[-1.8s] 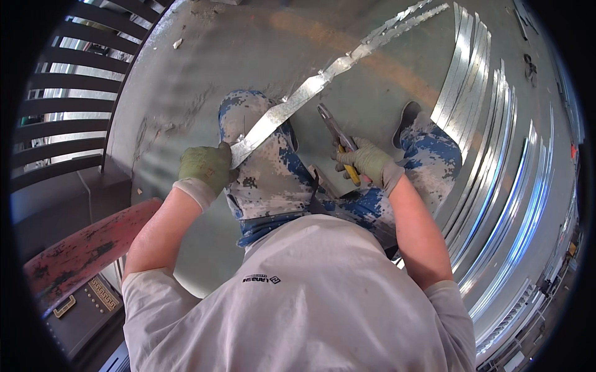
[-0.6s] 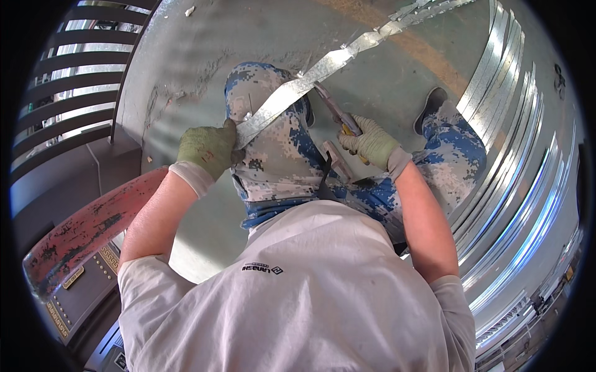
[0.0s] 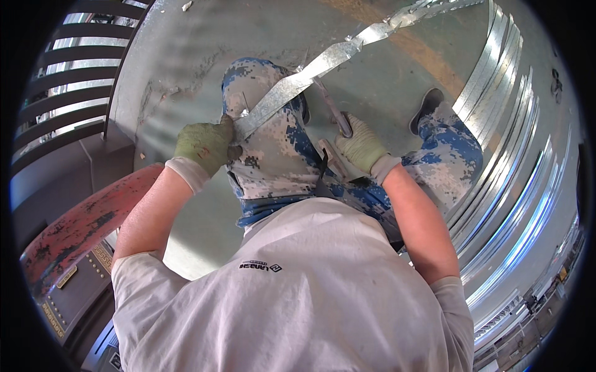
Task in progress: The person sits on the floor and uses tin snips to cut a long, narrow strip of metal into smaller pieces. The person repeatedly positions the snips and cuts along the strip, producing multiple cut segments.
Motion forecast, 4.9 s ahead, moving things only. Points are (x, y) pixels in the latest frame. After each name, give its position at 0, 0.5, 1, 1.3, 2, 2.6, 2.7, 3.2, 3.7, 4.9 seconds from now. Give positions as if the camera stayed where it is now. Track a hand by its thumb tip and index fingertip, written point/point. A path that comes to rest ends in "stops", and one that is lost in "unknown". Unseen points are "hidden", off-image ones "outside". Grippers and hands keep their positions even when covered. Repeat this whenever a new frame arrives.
snips with yellow and red handles: (338, 114) (341, 110) (346, 108) (343, 107) (347, 93) (343, 129) (335, 129) (332, 125) (332, 122) (339, 99)
left hand: (236, 151)/(222, 125) (238, 149)/(226, 124) (236, 150)/(222, 126) (237, 148)/(224, 126) (242, 139)/(230, 124) (239, 144)/(222, 128) (238, 144)/(222, 130) (239, 146)/(223, 132) (241, 146)/(223, 135) (247, 136)/(234, 127)
right hand: (340, 136)/(335, 118) (339, 137)/(351, 104) (351, 139)/(352, 98) (355, 138)/(358, 97) (359, 105)/(369, 82) (341, 157)/(339, 142) (334, 155)/(333, 140) (328, 150)/(328, 137) (327, 145)/(324, 133) (348, 111)/(364, 107)

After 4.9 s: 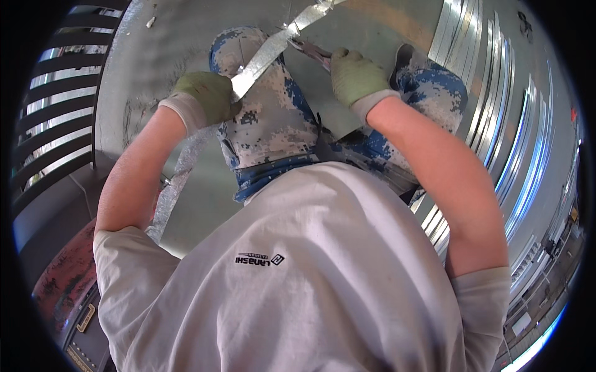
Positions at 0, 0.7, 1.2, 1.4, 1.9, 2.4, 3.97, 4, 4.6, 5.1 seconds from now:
long notched metal strip: (274, 46) (267, 60) (250, 77) (252, 74) (257, 66) (276, 33) (275, 52) stops
snips with yellow and red handles: (319, 56) (326, 62) (330, 60) (334, 59) (336, 55) (349, 36) (327, 73) stops
left hand: (236, 104)/(222, 101) (170, 113)/(150, 93) (167, 195)/(158, 171) (166, 199)/(157, 176) (175, 202)/(182, 191) (192, 146)/(197, 148) (210, 139)/(215, 141) stops
right hand: (331, 64)/(345, 59) (345, 78)/(342, 62) (351, 77)/(346, 56) (353, 75)/(347, 54) (355, 77)/(350, 58) (361, 54)/(364, 38) (324, 88)/(321, 84) (324, 88)/(321, 84) (324, 97)/(320, 90) (330, 90)/(333, 68)

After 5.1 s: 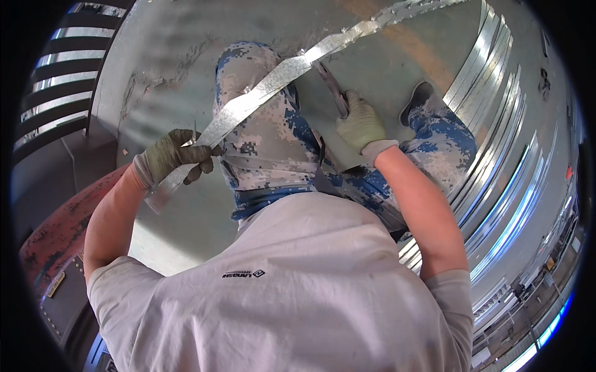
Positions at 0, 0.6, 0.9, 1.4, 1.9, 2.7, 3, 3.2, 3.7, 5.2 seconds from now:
snips with yellow and red handles: (337, 96) (343, 93) (336, 80) (347, 82) (331, 111) stops
right hand: (339, 118)/(348, 94) (353, 118)/(357, 87) (342, 95)/(359, 77) (359, 98)/(374, 78) (328, 139)/(327, 124) (328, 138)/(322, 122) (325, 135)/(323, 120) (327, 137)/(325, 121) (329, 132)/(325, 121) (325, 133)/(322, 116)

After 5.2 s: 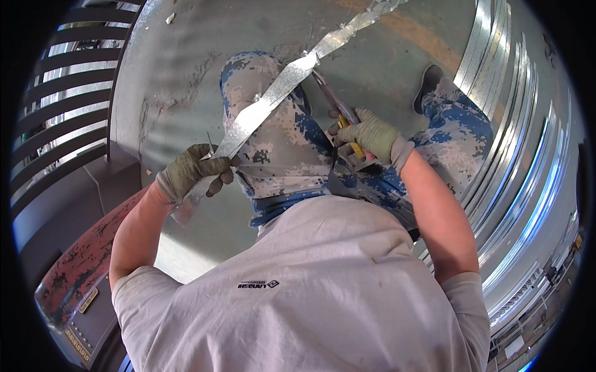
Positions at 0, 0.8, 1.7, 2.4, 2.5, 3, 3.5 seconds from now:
snips with yellow and red handles: (341, 108) (337, 104) (339, 101) (338, 81) (340, 83) (354, 112) (324, 111)
left hand: (229, 163)/(235, 164) (229, 163)/(235, 164) (231, 161)/(235, 163) (230, 151)/(234, 156) (230, 151)/(235, 155) (248, 131)/(245, 136) (243, 123)/(245, 127)
right hand: (336, 135)/(332, 118) (342, 125)/(343, 111) (341, 131)/(348, 100) (355, 99)/(365, 88) (357, 100)/(366, 90) (347, 139)/(349, 125) (322, 139)/(326, 127)

